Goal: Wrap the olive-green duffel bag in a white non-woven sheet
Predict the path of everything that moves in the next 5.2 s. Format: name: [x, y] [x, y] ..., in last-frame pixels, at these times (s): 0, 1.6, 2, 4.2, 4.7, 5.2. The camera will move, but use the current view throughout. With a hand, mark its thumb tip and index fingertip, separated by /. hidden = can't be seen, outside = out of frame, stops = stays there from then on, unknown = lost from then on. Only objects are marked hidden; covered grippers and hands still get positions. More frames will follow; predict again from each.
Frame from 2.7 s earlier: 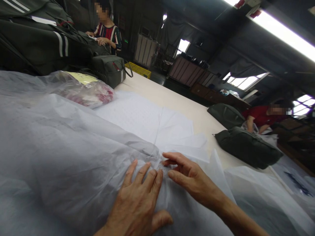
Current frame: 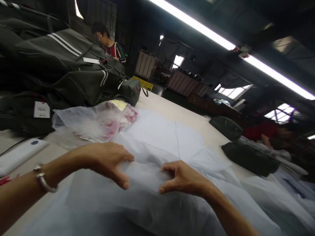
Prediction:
duffel bag wrapped in white sheet: [148, 187] [162, 181] [168, 189] hidden [190, 207] [178, 200]
left hand: [125, 185]/[130, 166] [169, 190]/[169, 176] [166, 184]/[166, 171] unknown
right hand: [160, 194]/[159, 180] [159, 152]/[160, 151] [195, 175]/[196, 160] outside unknown

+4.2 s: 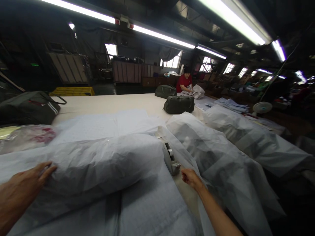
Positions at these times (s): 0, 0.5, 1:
duffel bag wrapped in white sheet: hidden [88, 177] [64, 182]

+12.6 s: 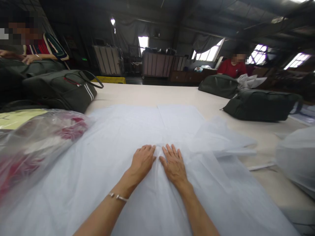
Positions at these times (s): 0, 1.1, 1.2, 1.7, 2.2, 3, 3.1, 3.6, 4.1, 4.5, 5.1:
white non-woven sheet: [172, 190] [177, 189] [177, 190] [179, 186] [166, 181] [162, 178] [163, 178] [164, 176] [165, 180] [164, 187] [160, 180]
left hand: [153, 156]/[155, 147] [154, 157]/[153, 157] [153, 156]/[153, 157] [153, 158]/[152, 157] [140, 140]/[137, 147] [155, 173]/[161, 150] [160, 178]/[165, 151] [164, 167]/[164, 155] [160, 161]/[162, 154] [164, 162]/[165, 156] [166, 158]/[166, 146]
right hand: [161, 157]/[162, 147] [165, 156]/[167, 146] [165, 155]/[167, 146] [172, 150]/[176, 144] [170, 143]/[179, 137] [168, 146]/[169, 138] [167, 147]/[168, 138] [171, 147]/[172, 140] [175, 155]/[175, 144] [169, 194]/[171, 175] [164, 188]/[171, 175]

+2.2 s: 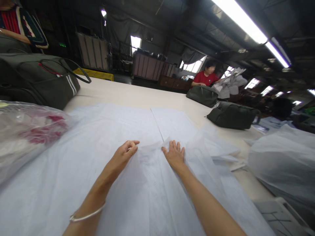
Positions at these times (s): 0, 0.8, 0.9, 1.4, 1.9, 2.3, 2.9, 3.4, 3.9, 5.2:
white non-woven sheet: [160, 187] [155, 185] [155, 184] [158, 182] [159, 186] [158, 195] [155, 188] [157, 190] [155, 191] [168, 209]
left hand: [138, 145]/[133, 152] [150, 180]/[156, 154] [155, 185]/[161, 156] [160, 173]/[159, 159] [155, 167]/[156, 158] [159, 168]/[159, 161] [160, 163]/[160, 150] [162, 163]/[159, 149] [160, 161]/[161, 149] [164, 161]/[161, 151]
right hand: [163, 147]/[172, 141] [162, 151]/[163, 142] [161, 152]/[162, 142] [165, 152]/[166, 144] [170, 159]/[170, 149] [164, 201]/[166, 180] [159, 195]/[166, 181] [166, 163]/[167, 152] [164, 162]/[167, 153] outside

